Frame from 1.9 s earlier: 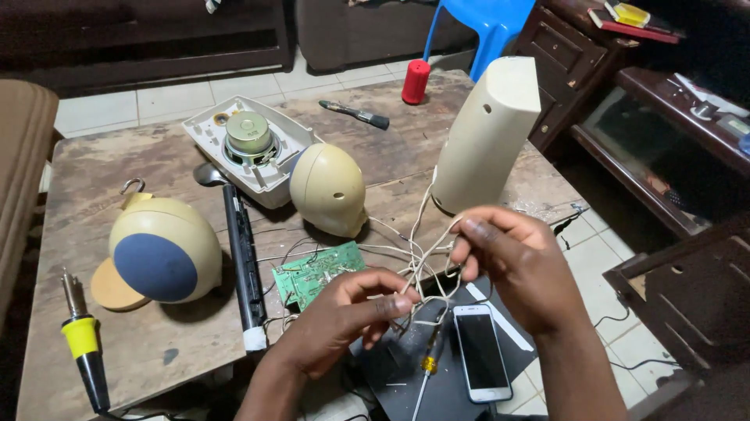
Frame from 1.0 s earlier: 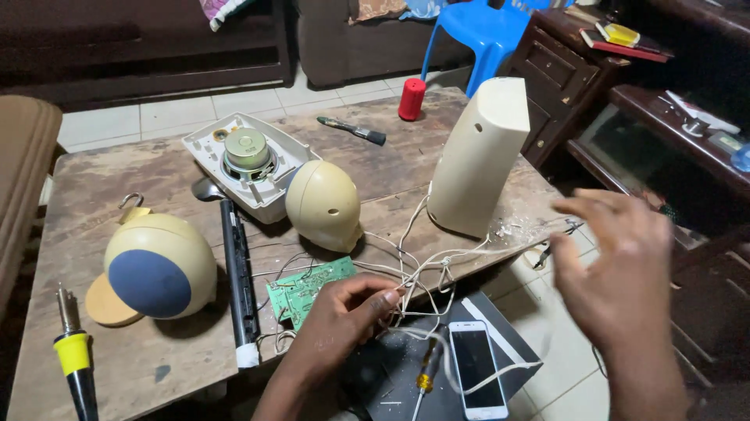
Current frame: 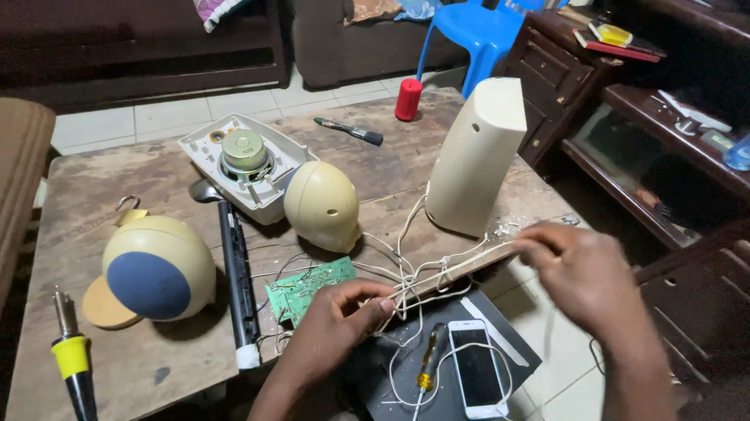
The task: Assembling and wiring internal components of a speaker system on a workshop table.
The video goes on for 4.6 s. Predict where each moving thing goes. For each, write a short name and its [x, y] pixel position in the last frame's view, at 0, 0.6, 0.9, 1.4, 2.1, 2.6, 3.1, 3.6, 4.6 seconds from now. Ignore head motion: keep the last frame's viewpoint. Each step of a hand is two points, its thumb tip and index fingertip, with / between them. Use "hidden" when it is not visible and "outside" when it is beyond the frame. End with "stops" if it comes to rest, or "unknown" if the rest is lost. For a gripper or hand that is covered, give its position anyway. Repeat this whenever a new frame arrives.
tangled white wires: [416, 284] [404, 282] [416, 264] [413, 259] [370, 280] [363, 278] [362, 285] [367, 286] [354, 299]
green circuit board: [307, 289] [307, 289] [340, 282] [326, 291] [325, 291] [321, 292] [323, 291] stops
left hand: [395, 299]/[398, 300] [369, 277]/[371, 267] [333, 268]/[342, 255] [286, 261]/[291, 247] [290, 252]/[293, 232] [283, 247]/[291, 224] [285, 246]/[296, 224] [295, 249]/[311, 227] [319, 266]/[326, 232]
right hand: [519, 248]/[516, 247] [502, 257]/[503, 265] [604, 249]/[592, 249] [635, 258]/[627, 253] [492, 289]/[476, 292] [381, 343]/[376, 339] [414, 334]/[401, 314] [434, 269]/[422, 270] [365, 313]/[359, 276]

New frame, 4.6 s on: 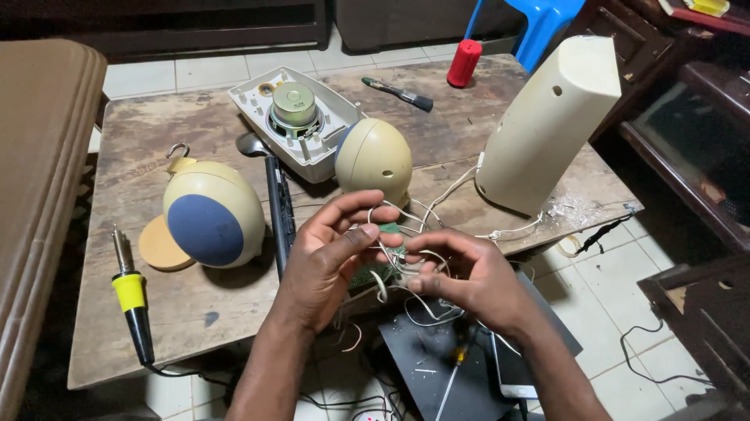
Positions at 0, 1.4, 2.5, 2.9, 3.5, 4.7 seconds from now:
tangled white wires: [404, 267] [450, 265] [462, 254] [467, 254] [467, 252] [460, 254]
green circuit board: [377, 255] [362, 252] stops
left hand: [375, 228]/[381, 195] [404, 299]/[385, 347] [347, 283]/[383, 259] [460, 270]/[465, 265] [430, 270]/[424, 283] [486, 305]/[500, 324]
right hand: [414, 282]/[408, 244] [500, 215]/[485, 216] [489, 218]/[475, 238] [510, 209]/[487, 231] [504, 211]/[493, 230] [502, 209]/[491, 222]

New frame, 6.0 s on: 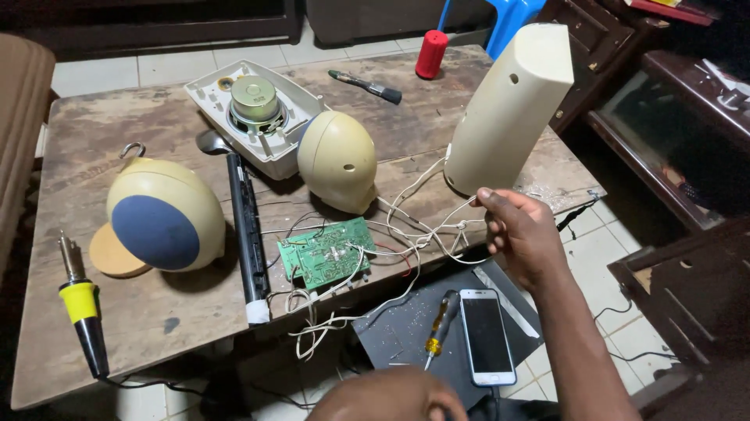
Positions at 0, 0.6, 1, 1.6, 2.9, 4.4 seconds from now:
tangled white wires: [422, 243] [424, 243] [430, 248] [428, 258] [438, 231] [378, 251]
green circuit board: [327, 251] [341, 255] [343, 256] [419, 324] [351, 252] [351, 252]
left hand: [457, 404]/[461, 407] [357, 302]/[338, 229] [363, 305]/[340, 228] [431, 382]/[424, 293] [429, 317]/[443, 305] [318, 208]/[343, 215]
right hand: [483, 194]/[476, 207] [483, 192]/[476, 217] [469, 238]/[472, 248] [424, 238]/[430, 257] [439, 235]/[428, 165] [393, 269]/[390, 260]

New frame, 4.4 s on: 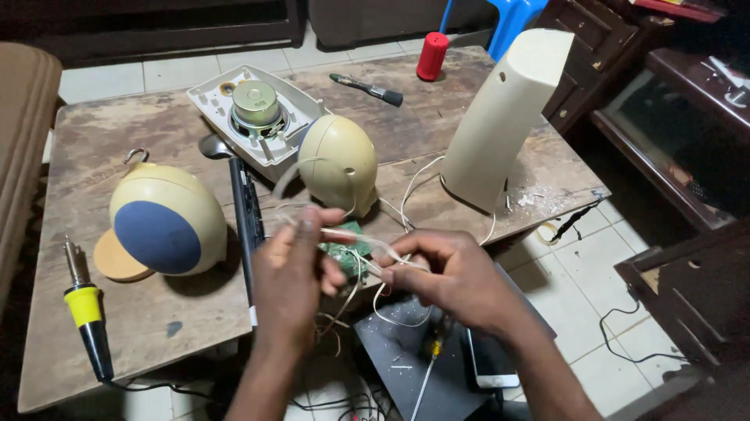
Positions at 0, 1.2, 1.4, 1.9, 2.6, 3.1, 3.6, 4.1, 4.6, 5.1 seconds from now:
tangled white wires: [375, 257] [409, 226] [432, 264] [411, 227] [400, 273] [413, 250] [437, 247] [424, 272] [398, 282] [395, 285]
round cream speaker with blue face: [169, 219] [169, 219] [169, 219] [169, 219] [169, 219] [169, 219] [169, 219] [169, 219] [165, 221] [147, 204]
left hand: [314, 216]/[340, 222] [114, 238]/[129, 202] [198, 271]/[182, 192] [44, 236]/[81, 229] [330, 274]/[336, 241] [227, 231]/[238, 219] outside/[37, 230] [338, 293]/[320, 280] [213, 235]/[106, 191] [184, 207]/[71, 186]
right hand: [390, 275]/[387, 266] [528, 217]/[523, 220] [480, 246]/[477, 245] [512, 243]/[513, 245] [442, 279]/[447, 272] [440, 253]/[461, 257] [484, 213]/[478, 206] [490, 195]/[457, 209] [302, 324]/[300, 340] outside

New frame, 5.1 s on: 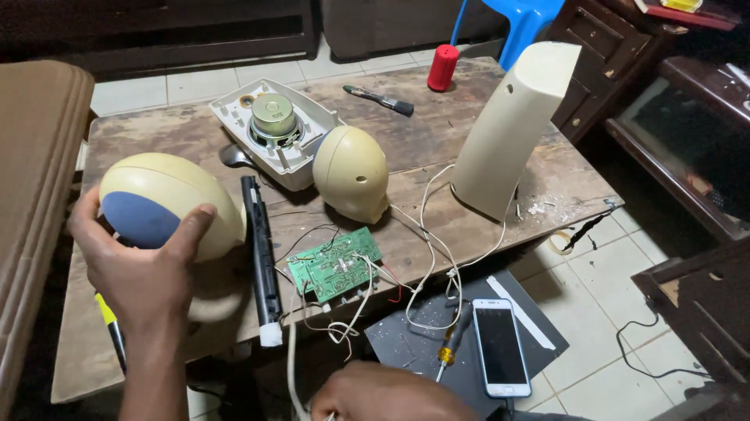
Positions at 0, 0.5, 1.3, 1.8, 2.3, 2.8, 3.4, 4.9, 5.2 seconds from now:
tangled white wires: [404, 287] [412, 274] [412, 274] [412, 274] [411, 269] [414, 259] [451, 259] [402, 245] [403, 248]
round cream speaker with blue face: [171, 207] [180, 218] stops
long black battery pack with white tape: [260, 258] [256, 243] [370, 85] [384, 48] [359, 112] [368, 112] [368, 112] [368, 114] [365, 107]
left hand: [205, 210]/[104, 189] [217, 233]/[126, 186] [221, 227]/[112, 192] [394, 272]/[387, 222] [424, 288]/[428, 273] [394, 273]/[411, 271] [366, 264]/[370, 254] [387, 272]/[404, 281] [392, 272]/[407, 281]
right hand: outside [243, 323]/[284, 278] [393, 126]/[379, 125] [393, 47]/[402, 70] [369, 124]/[382, 139] [397, 95]/[413, 137] [368, 356]/[397, 364] [375, 154]/[385, 155] [367, 140]/[383, 142]

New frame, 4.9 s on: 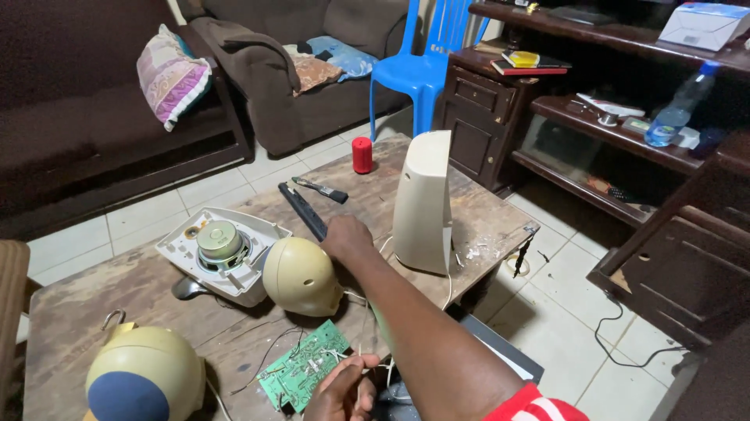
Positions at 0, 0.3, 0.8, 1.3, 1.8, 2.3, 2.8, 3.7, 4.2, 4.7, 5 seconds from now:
tangled white wires: [361, 333] [363, 337] [365, 348] [365, 363] [392, 335] [384, 342] [376, 321] [377, 335] [345, 368] [327, 367] [320, 367]
green circuit board: [305, 366] [305, 366] [305, 366] [305, 366] [305, 366] [305, 366] [305, 366] [305, 366] [305, 366] [327, 356] [328, 354]
left hand: [359, 358]/[379, 361] [364, 357]/[381, 361] [366, 359]/[383, 362] [360, 358]/[379, 355] [354, 370]/[365, 364] [336, 382]/[349, 376] [338, 383]/[349, 400] [337, 379]/[354, 398] [340, 373]/[347, 382] [310, 360]/[315, 351] [319, 365]/[320, 349]
right hand: [322, 247]/[332, 244] [311, 238]/[326, 235] [315, 235]/[328, 238] [342, 253]/[332, 260] [393, 283]/[391, 284] [390, 288]/[387, 300] [351, 375]/[335, 367] [363, 406]/[343, 370] [347, 384]/[333, 355] [347, 348]/[346, 351] [334, 360]/[330, 348]

